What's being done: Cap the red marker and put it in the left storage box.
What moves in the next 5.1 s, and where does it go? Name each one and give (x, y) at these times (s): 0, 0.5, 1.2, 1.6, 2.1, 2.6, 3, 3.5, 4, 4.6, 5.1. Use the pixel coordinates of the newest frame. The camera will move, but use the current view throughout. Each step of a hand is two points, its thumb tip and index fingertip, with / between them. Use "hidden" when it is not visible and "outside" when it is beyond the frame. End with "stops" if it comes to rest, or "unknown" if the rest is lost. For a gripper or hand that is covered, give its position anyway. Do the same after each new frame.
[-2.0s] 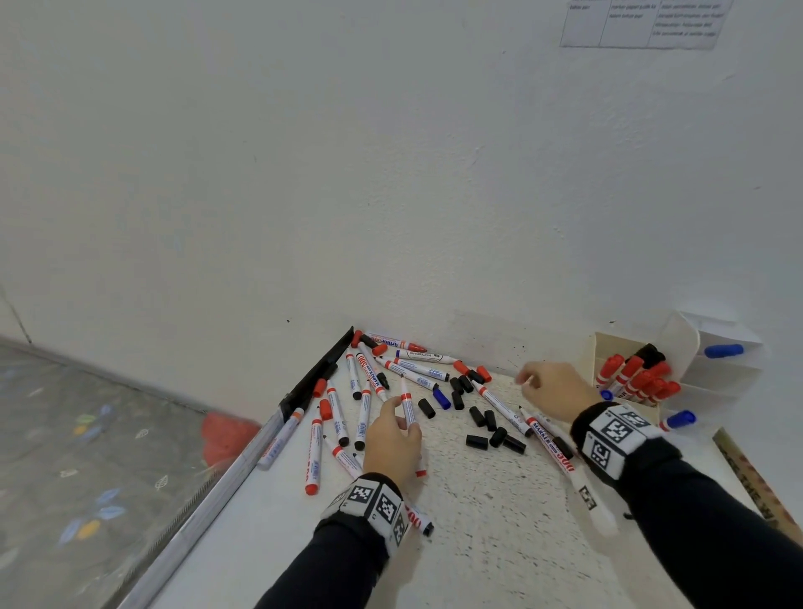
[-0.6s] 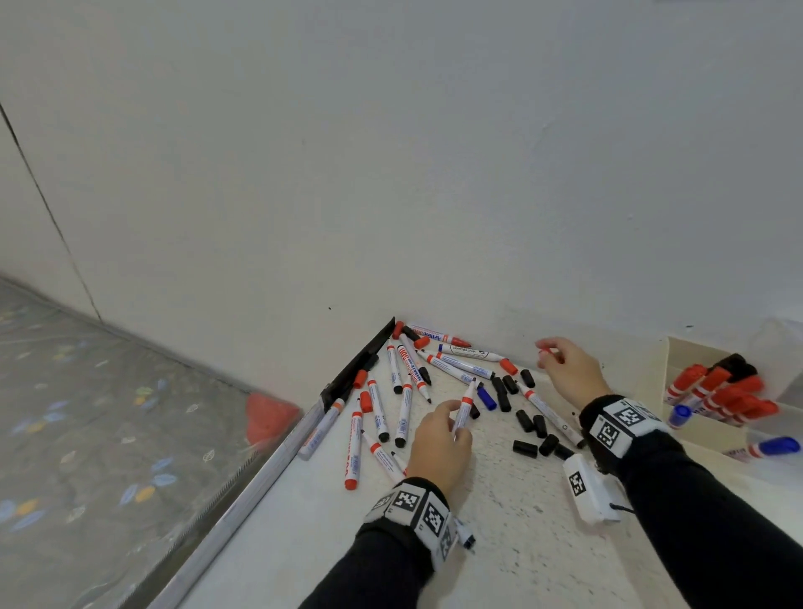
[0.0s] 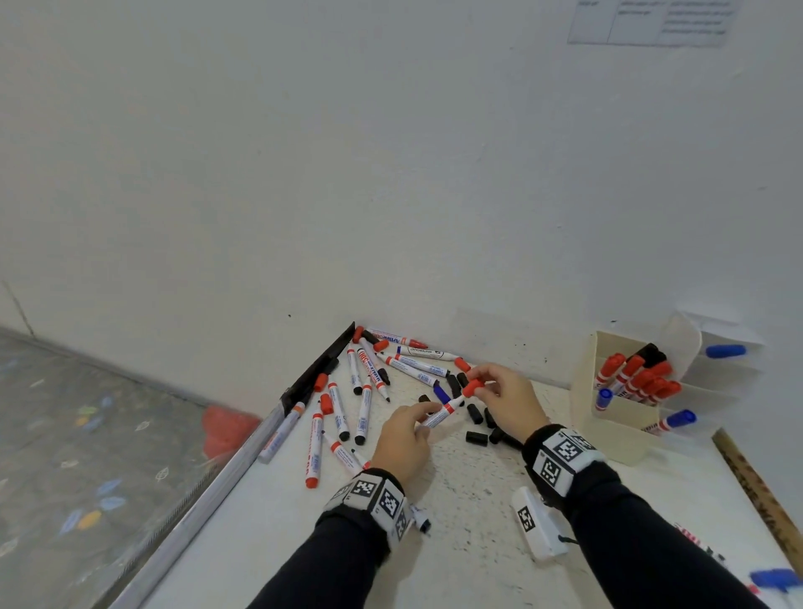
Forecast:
white marker with red end: (445, 411) (444, 415) (448, 414) (509, 391) (645, 340) (631, 362) (605, 377) hidden hidden hidden hidden
red marker cap: (473, 387) (465, 395) (460, 401) (540, 357) (687, 325) (656, 333) (611, 363) hidden hidden hidden hidden
white marker with red end: (346, 458) (346, 458) (346, 458) (346, 458) (346, 458) (407, 460) (396, 456) (402, 405) (400, 416) (408, 407) (413, 407)
left hand: (426, 422)/(440, 400) (446, 422)/(448, 411) (446, 404)/(458, 440) (359, 439)/(349, 439) (410, 454)/(377, 446) (407, 437)/(390, 446) (401, 427)/(391, 430) (399, 422)/(394, 421) (404, 415)/(394, 411) (415, 420)/(406, 415) (418, 420)/(411, 414)
right hand: (474, 388)/(465, 376) (463, 380)/(459, 388) (450, 377)/(455, 405) (527, 348)/(525, 362) (691, 325)/(685, 318) (656, 333)/(657, 331) (624, 356)/(620, 359) (487, 443)/(475, 423) (477, 415)/(468, 404) (448, 367)/(447, 362) (459, 359)/(460, 357)

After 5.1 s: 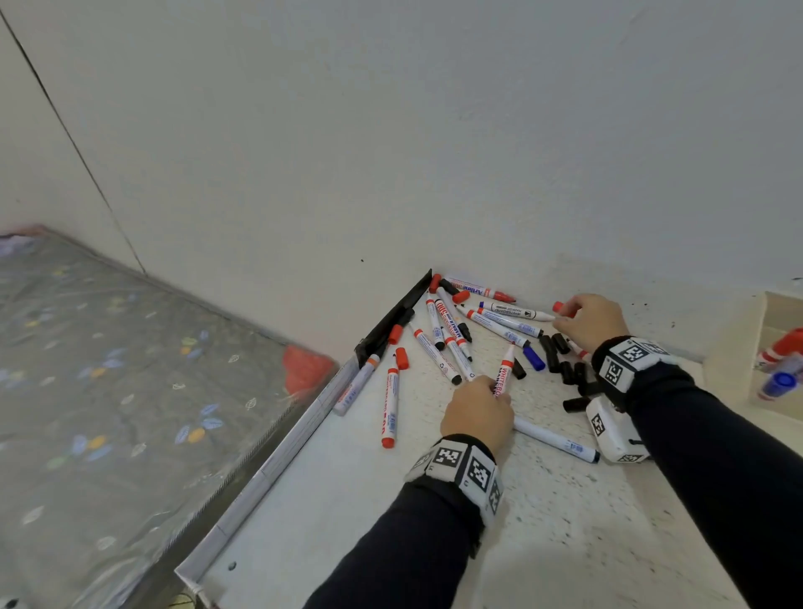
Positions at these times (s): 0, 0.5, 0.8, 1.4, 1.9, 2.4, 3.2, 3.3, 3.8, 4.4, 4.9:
white marker with red end: (504, 373) (646, 462) (769, 505) hidden outside outside hidden hidden hidden hidden hidden
red marker cap: (560, 308) (562, 335) (574, 362) (608, 396) outside outside hidden hidden hidden hidden hidden
white marker with black end: (553, 439) (553, 439) (553, 439) (553, 439) (566, 477) (557, 451) (580, 516) (586, 526) (583, 457) (557, 419) (591, 421)
black marker cap: hidden hidden hidden hidden outside hidden hidden hidden hidden outside (659, 405)
left hand: (507, 387)/(497, 378) (519, 387)/(518, 371) (527, 381)/(534, 370) (577, 396)/(585, 428) (546, 422)/(548, 439) (549, 415)/(544, 419) (567, 465)/(557, 458) (572, 472)/(562, 466) (553, 451)/(553, 446) (539, 414)/(536, 397) (561, 420)/(565, 401)
right hand: (559, 318)/(559, 316) (563, 334)/(558, 321) (573, 344)/(569, 354) (601, 366)/(605, 402) outside outside outside outside outside outside (662, 418)/(648, 396)

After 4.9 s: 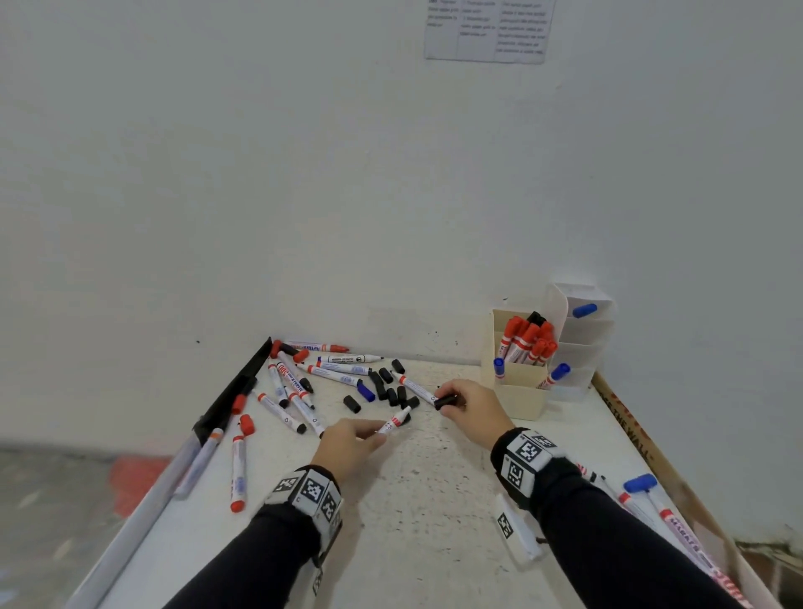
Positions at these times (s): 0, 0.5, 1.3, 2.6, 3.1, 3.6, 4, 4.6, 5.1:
white marker with black end: (393, 423) (401, 435) (400, 431) (536, 292) (504, 326) hidden hidden hidden hidden
black marker cap: (445, 401) (427, 418) (429, 411) (559, 272) (514, 314) (501, 320) hidden hidden hidden
white marker with black end: (309, 416) (309, 416) (309, 416) (353, 417) (356, 416) (357, 416) (356, 413) (357, 410) (382, 417)
black marker cap: (401, 419) (401, 419) (401, 419) (401, 419) (401, 419) (401, 419) (401, 419) (409, 425) (418, 394)
left hand: (383, 432)/(386, 418) (410, 443)/(407, 427) (366, 408)/(370, 402) (362, 422)/(352, 396) (362, 422)/(346, 393) (363, 422)/(351, 394) (364, 421)/(350, 392) (360, 417)/(354, 397) (367, 421)/(374, 407)
right hand: (443, 408)/(434, 396) (421, 392)/(437, 425) (424, 390)/(433, 416) (559, 272)/(556, 262) (520, 300)/(520, 306) (506, 324)/(508, 329) (485, 339)/(487, 316) (407, 428)/(394, 413) (412, 397)/(400, 382)

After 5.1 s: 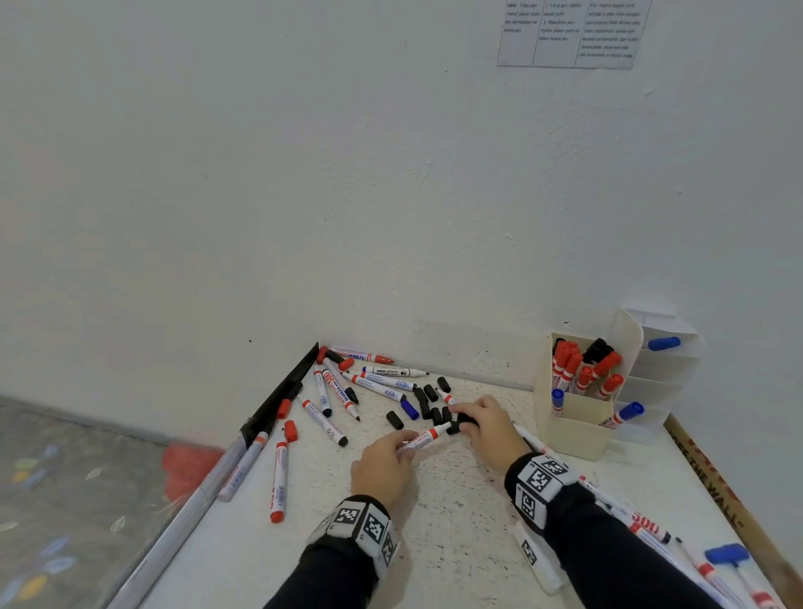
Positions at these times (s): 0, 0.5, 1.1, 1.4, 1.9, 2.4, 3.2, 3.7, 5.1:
white marker with black end: (425, 438) (429, 437) (442, 438) (430, 422) (478, 384) (604, 326) hidden hidden hidden
black marker cap: (465, 418) (466, 421) (456, 427) (438, 404) (510, 348) (628, 305) hidden hidden hidden
white marker with black end: (325, 423) (325, 423) (325, 423) (325, 423) (325, 423) (336, 432) (363, 410) (375, 414) (410, 429)
black marker cap: hidden hidden hidden hidden (455, 426) (455, 426) (455, 426) (455, 426) (448, 407)
left hand: (410, 442)/(418, 427) (413, 442)/(424, 429) (437, 443)/(442, 463) (427, 423)/(438, 447) (376, 445)/(346, 426) (373, 452)/(356, 437) (355, 425)/(347, 419) (382, 431)/(376, 424) (383, 431)/(390, 420)
right hand: (460, 421)/(446, 403) (461, 427)/(457, 411) (449, 395)/(462, 429) (430, 379)/(437, 406) (500, 331)/(501, 350) (625, 305)/(622, 296) (567, 356)/(575, 355) (491, 358)/(483, 360) (451, 409)/(439, 399)

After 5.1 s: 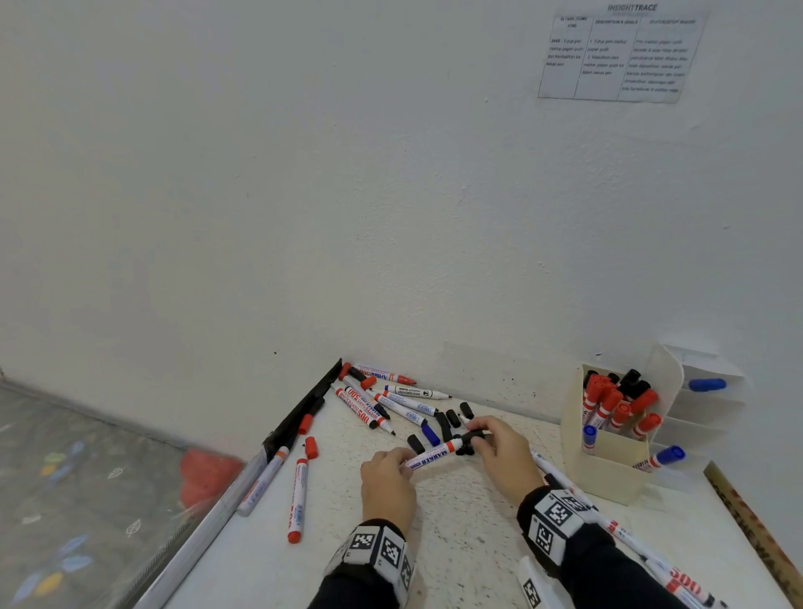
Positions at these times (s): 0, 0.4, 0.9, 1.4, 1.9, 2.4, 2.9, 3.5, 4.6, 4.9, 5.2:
white marker with black end: (433, 456) (449, 467) (464, 466) (439, 466) (524, 412) (658, 364) (614, 373) hidden hidden hidden hidden
black marker cap: (473, 436) (478, 449) (476, 444) (478, 437) (552, 371) (698, 346) (615, 363) hidden hidden hidden hidden
white marker with red end: (299, 499) (299, 499) (299, 499) (299, 499) (301, 460) (419, 433) (456, 445) (457, 447) (428, 428) (430, 433) (375, 425)
left hand: (405, 455)/(412, 444) (457, 468)/(455, 463) (452, 455)/(460, 490) (367, 455)/(374, 449) (311, 485)/(292, 452) (422, 451)/(405, 426) (446, 465)/(443, 441) (448, 463)/(446, 441) (433, 445)/(427, 429) (434, 451)/(429, 435) (381, 443)/(371, 421)
right hand: (476, 438)/(464, 426) (472, 416)/(479, 455) (470, 417)/(477, 447) (474, 415)/(475, 446) (542, 366)/(538, 364) (693, 345)/(685, 338) (620, 362)/(613, 356) (573, 360)/(565, 362) (534, 480)/(523, 454) (516, 478)/(520, 444) (458, 440)/(447, 433)

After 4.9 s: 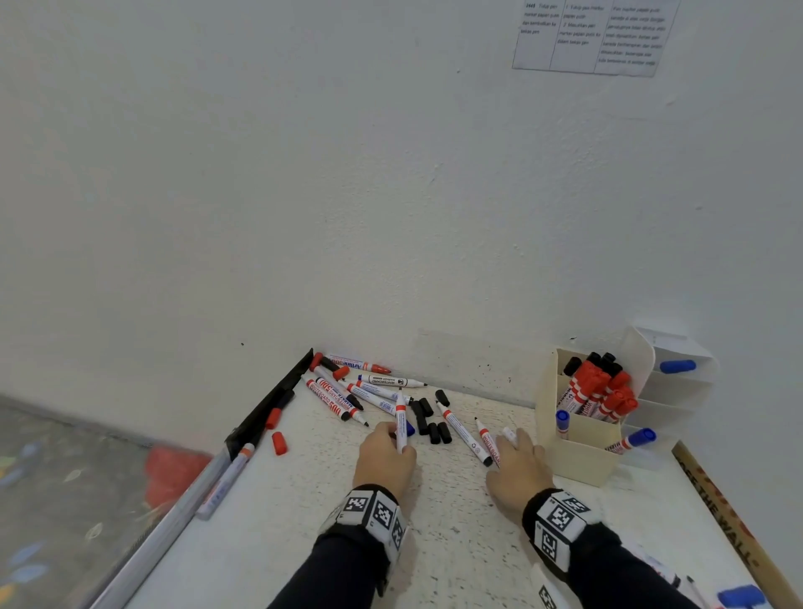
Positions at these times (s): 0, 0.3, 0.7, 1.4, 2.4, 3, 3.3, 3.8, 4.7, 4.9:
white marker with red end: (401, 424) (341, 419) (231, 437) (308, 454) (351, 474) (533, 392) (624, 356) (636, 347) (616, 369) (633, 369)
red marker cap: (279, 443) (279, 443) (268, 441) (370, 416) (400, 439) (565, 355) (659, 335) (660, 327) (636, 362) (655, 340)
white marker with black tip: (226, 481) (226, 481) (226, 481) (226, 481) (226, 481) (266, 460) (318, 441) (355, 445) (368, 455) (369, 454)
left hand: (408, 441)/(403, 425) (352, 435)/(342, 413) (255, 455)/(250, 443) (297, 464)/(311, 439) (300, 453)/(289, 447) (264, 472)/(254, 459) (319, 449)/(309, 442) (360, 442)/(347, 429) (373, 447)/(358, 433) (373, 446)/(360, 432)
right hand: (491, 465)/(496, 430) (433, 429)/(422, 422) (296, 458)/(264, 438) (373, 413)/(355, 403) (395, 415)/(403, 448) (555, 348)/(548, 354) (660, 336)/(654, 328) (671, 326)/(654, 314) (631, 360)/(628, 356) (667, 342)/(653, 327)

